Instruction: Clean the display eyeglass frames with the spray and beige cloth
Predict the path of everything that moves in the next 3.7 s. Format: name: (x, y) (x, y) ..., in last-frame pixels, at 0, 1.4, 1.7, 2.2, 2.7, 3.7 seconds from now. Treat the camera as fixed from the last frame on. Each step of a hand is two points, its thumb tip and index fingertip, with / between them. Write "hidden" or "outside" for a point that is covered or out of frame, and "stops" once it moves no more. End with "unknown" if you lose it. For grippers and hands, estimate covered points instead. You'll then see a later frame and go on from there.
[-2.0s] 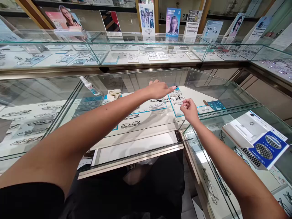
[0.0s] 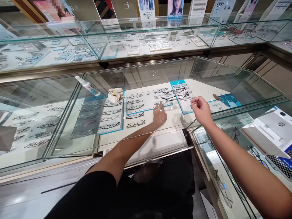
light metal-rimmed eyeglasses: (162, 104) (171, 130) (177, 142) (185, 85) (179, 85) (175, 88)
left hand: (164, 112)/(164, 105) (169, 141)/(172, 130) (169, 152)/(178, 140) (168, 105)/(180, 88) (174, 87)/(175, 84) (180, 148)/(182, 147)

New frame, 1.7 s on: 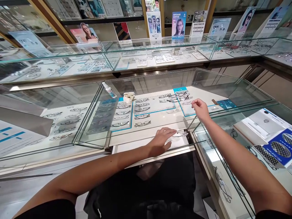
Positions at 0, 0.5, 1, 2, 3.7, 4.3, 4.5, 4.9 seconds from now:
light metal-rimmed eyeglasses: (178, 134) (183, 87) (180, 90) (176, 93) stops
dark slim eyeglasses: (165, 100) (165, 100) (165, 100) (165, 100) (166, 101) (173, 132) (176, 133) (182, 95)
left hand: (171, 144)/(178, 134) (170, 102)/(180, 90) (176, 92)/(176, 89) (180, 137)/(182, 137) (171, 106)/(170, 108) (173, 136)/(174, 135) (176, 139)/(177, 136) (183, 100)/(184, 100)

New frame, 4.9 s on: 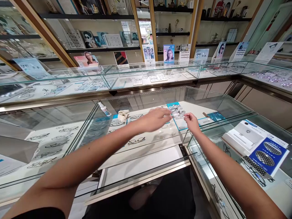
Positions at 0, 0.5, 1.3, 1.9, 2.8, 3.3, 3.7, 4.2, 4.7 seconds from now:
dark slim eyeglasses: (172, 112) (168, 102) (170, 103) (168, 104) stops
black-framed eyeglasses: hidden hidden hidden hidden hidden (159, 115) (160, 116) (163, 127) (169, 152)
left hand: (172, 116)/(174, 116) (173, 98)/(170, 101) (174, 102)/(172, 102) (170, 142)/(172, 136) unknown

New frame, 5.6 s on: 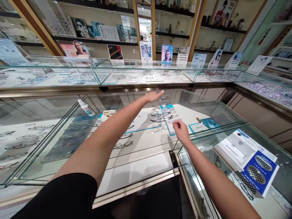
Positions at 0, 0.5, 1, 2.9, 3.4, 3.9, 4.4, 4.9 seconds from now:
left hand: (164, 90)/(160, 99) (165, 94)/(161, 102) (166, 97)/(162, 100) (131, 217)/(134, 211) unknown
right hand: (174, 126)/(173, 125) (174, 126)/(172, 125) (173, 126)/(172, 126) (169, 133)/(170, 128) (163, 153)/(164, 132) (163, 152)/(164, 131) (163, 144)/(165, 129) (162, 144)/(165, 129)

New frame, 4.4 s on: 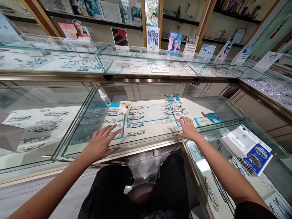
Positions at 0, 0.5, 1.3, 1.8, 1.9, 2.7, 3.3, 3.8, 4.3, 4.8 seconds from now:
left hand: (120, 146)/(122, 129) (121, 145)/(122, 129) (119, 144)/(122, 129) (120, 146)/(122, 130) (120, 146)/(122, 129) (120, 146)/(122, 129) (120, 146)/(122, 129) (121, 146)/(123, 129) (121, 145)/(123, 129) (148, 122)/(148, 121)

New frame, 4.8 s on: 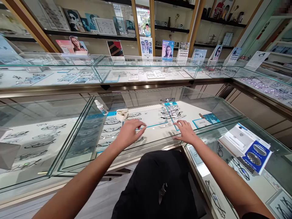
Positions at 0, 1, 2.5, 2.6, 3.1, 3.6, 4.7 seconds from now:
black thin-rimmed eyeglasses: (172, 117) (149, 114) (154, 115) (153, 115) (154, 117) (148, 111) (150, 112)
left hand: (145, 128)/(146, 127) (149, 114)/(148, 117) (153, 115)/(153, 117) (153, 115)/(153, 117) (154, 118)/(154, 120) (146, 110)/(146, 112) (150, 114)/(149, 116)
right hand: (173, 138)/(174, 124) (174, 141)/(174, 126) (157, 118)/(159, 122) (157, 117)/(159, 121) (159, 114)/(160, 115) (163, 113)/(166, 116) (152, 125)/(151, 114)

